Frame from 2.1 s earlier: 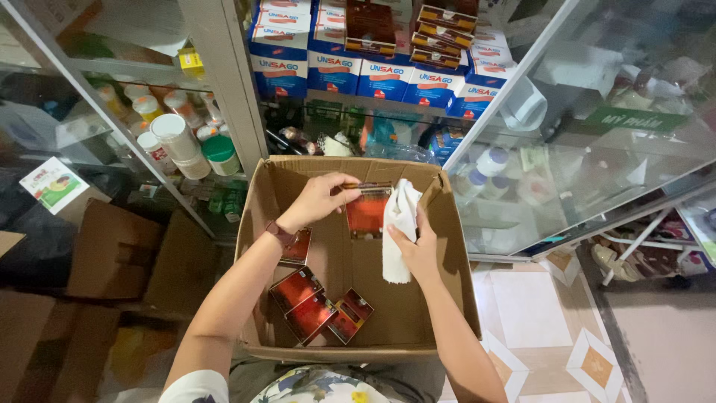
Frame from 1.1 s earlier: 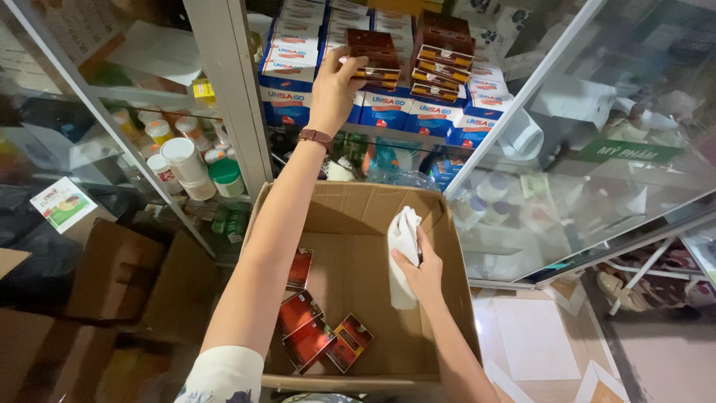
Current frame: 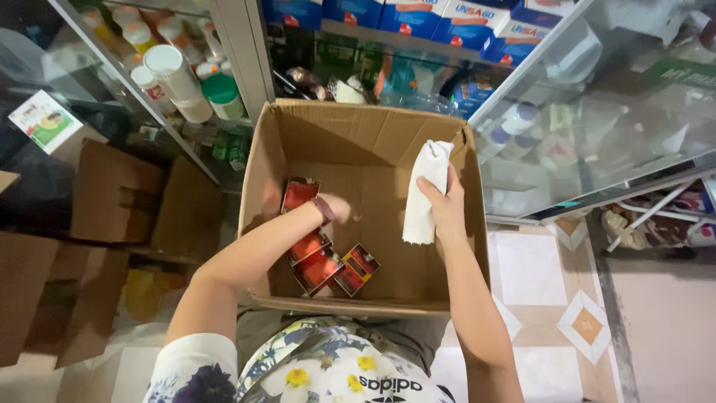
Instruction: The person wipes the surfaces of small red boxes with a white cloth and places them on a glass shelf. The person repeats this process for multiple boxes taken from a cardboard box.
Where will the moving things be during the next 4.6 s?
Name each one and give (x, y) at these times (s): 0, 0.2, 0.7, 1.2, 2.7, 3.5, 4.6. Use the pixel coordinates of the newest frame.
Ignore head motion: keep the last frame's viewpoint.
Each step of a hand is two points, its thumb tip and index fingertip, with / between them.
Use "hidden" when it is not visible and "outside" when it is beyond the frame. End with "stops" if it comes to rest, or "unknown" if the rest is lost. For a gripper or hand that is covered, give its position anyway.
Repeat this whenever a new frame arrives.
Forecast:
white cloth: (426, 190) (424, 190) (417, 198) (406, 201) (401, 179) (401, 184) (408, 200)
small red box: (309, 245) (309, 245) (305, 259) (375, 194) (346, 113) (358, 125) (353, 143)
left hand: (339, 219)/(353, 208) (328, 241)/(341, 227) (325, 257)/(338, 231) (365, 215)/(380, 163) (356, 144)/(375, 140) (376, 165)/(367, 132) (345, 147)/(369, 154)
right hand: (420, 182)/(434, 158) (419, 181)/(433, 157) (409, 190)/(424, 161) (398, 203)/(407, 173) (395, 188)/(411, 156) (386, 194)/(408, 162) (398, 191)/(398, 168)

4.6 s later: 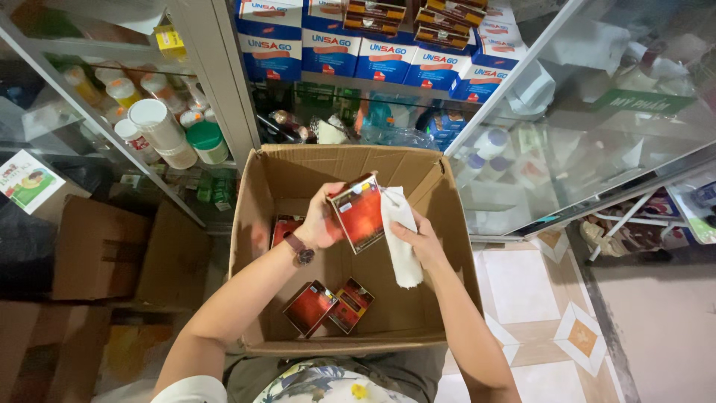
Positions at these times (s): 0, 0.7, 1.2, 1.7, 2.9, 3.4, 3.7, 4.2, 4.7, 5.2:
white cloth: (401, 233) (401, 238) (397, 239) (381, 208) (414, 203) (414, 195) (414, 195) (411, 207) (405, 206) (402, 210)
small red box: (360, 213) (378, 192) (364, 183) (360, 182) outside outside outside outside stops
small red box: (285, 231) (285, 231) (285, 231) (285, 231) (285, 231) (285, 231) (285, 231) (285, 231) (285, 231) (311, 223)
left hand: (337, 188)/(360, 192) (364, 195)/(370, 177) (344, 173)/(347, 173) (339, 172)/(358, 174) (348, 4)/outside outside outside (342, 37)/(328, 36) (303, 229)/(291, 220) (317, 230)/(308, 206)
right hand: (390, 226)/(389, 203) (397, 214)/(374, 214) (400, 211)/(376, 210) (372, 227)/(385, 195) (403, 210)/(427, 178) (405, 208)/(426, 179) (405, 209)/(426, 179) (400, 212)/(424, 181) (397, 211)/(416, 181) (393, 215)/(410, 183)

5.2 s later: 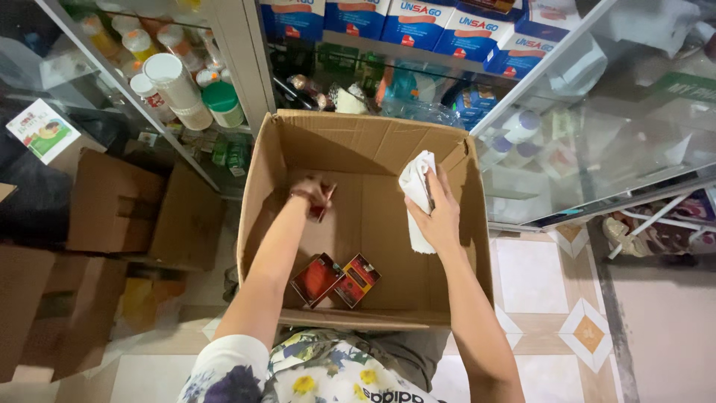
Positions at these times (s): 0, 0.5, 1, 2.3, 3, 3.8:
white cloth: (417, 195) (405, 201) (398, 197) (402, 206) (378, 198) (406, 201)
small red box: (322, 200) (375, 169) (367, 197) (360, 155) (389, 161) (379, 186)
left hand: (329, 207)/(321, 182) (358, 201)/(372, 138) (367, 228)/(390, 165) (351, 148)/(376, 151) (374, 171)/(386, 155) (354, 156)/(395, 169)
right hand: (408, 199)/(429, 167) (398, 210)/(416, 172) (400, 214)/(403, 184) (397, 211)/(414, 176) (373, 222)/(386, 186) (402, 195)/(411, 171)

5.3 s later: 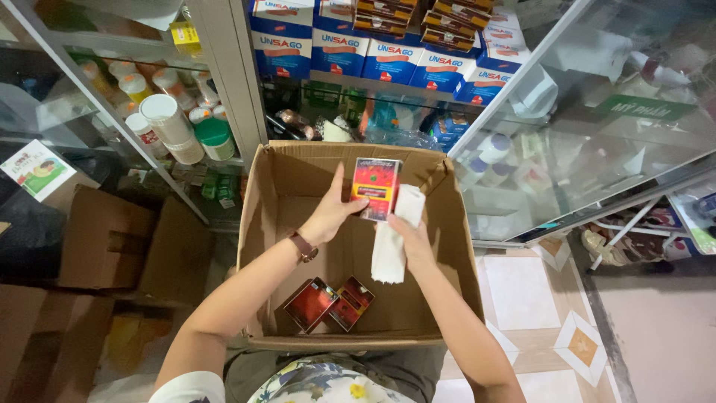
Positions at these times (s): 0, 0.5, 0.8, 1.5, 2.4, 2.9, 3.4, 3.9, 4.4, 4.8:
white cloth: (397, 234) (412, 224) (417, 222) (422, 223) (447, 217) (445, 216) (428, 221) (393, 223) (389, 213) (374, 213)
small red box: (375, 189) (378, 137) outside outside hidden hidden hidden hidden hidden hidden
small red box: (310, 303) (310, 303) (310, 303) (310, 303) (310, 303) (316, 316) (368, 224) (363, 223) (369, 215) (361, 190)
left hand: (365, 199)/(345, 166) (362, 165)/(353, 128) (352, 30)/outside outside (372, 259)/(372, 253) (342, 312)/(347, 282) (367, 245)/(365, 189) (363, 252)/(380, 198) (366, 193)/(385, 180) (333, 168)/(366, 168)
right hand: (389, 219)/(390, 212) (415, 208)/(403, 198) (420, 207)/(409, 198) (427, 209)/(416, 198) (460, 204)/(434, 192) (455, 204)/(434, 193) (425, 212)/(429, 194) (393, 238)/(394, 211) (374, 225)/(401, 189) (370, 236)/(375, 208)

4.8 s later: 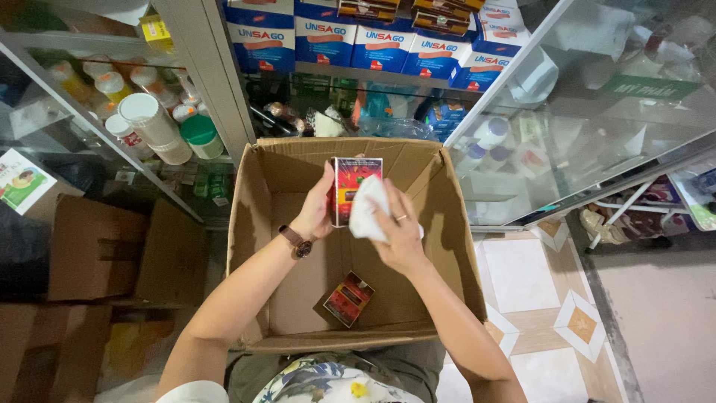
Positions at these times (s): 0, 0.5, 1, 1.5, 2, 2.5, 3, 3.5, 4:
white cloth: (370, 209) (392, 223) (376, 219) (387, 209) (389, 228) (365, 219) (395, 222) (407, 225) (419, 220)
small red box: (356, 188) (361, 204) (372, 191) (366, 216) (358, 195) (344, 187) (347, 188) (384, 190) (412, 170)
left hand: (326, 164)/(361, 163) (355, 184)/(366, 181) (361, 190)/(365, 173) (365, 196)/(386, 195) (330, 165)/(369, 171) (319, 163)/(358, 176) (334, 164)/(337, 159) (368, 199)/(363, 167) (389, 186)/(378, 152)
right hand: (367, 233)/(371, 204) (389, 217)/(396, 195) (366, 238)/(388, 194) (377, 221)/(398, 187) (383, 218)/(384, 199) (372, 231)/(354, 214) (391, 216)/(396, 191) (404, 210)/(400, 200) (423, 202)/(411, 200)

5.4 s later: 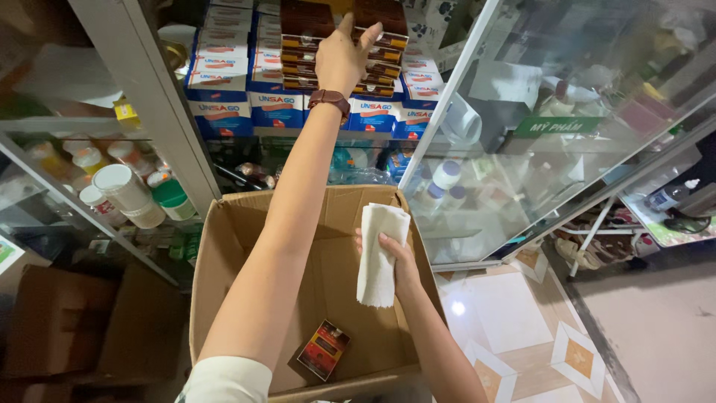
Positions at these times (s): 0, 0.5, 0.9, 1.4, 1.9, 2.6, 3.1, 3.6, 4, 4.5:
white cloth: (380, 253) (386, 249) (389, 246) (388, 248) (393, 243) (330, 241) (335, 237) (349, 248) (366, 250) (346, 266)
small red box: (323, 350) (323, 350) (323, 350) (331, 349) (340, 258) (312, 235) (321, 241) (317, 238) (324, 242) (312, 236)
left hand: (380, 27)/(347, 11) (366, 162)/(357, 155) (320, 343)/(324, 311) (329, 353)/(321, 318) (336, 260)/(327, 248) (297, 221)/(332, 221) (313, 242)/(337, 229) (325, 265)/(333, 214) (327, 269)/(337, 229) (305, 223)/(324, 224)
right hand: (380, 237)/(369, 223) (388, 234)/(380, 226) (392, 227)/(376, 222) (391, 230)/(377, 223) (397, 230)/(403, 214) (324, 268)/(331, 230) (326, 258)/(340, 222) (350, 263)/(350, 233) (366, 249)/(366, 225) (339, 263)/(340, 244)

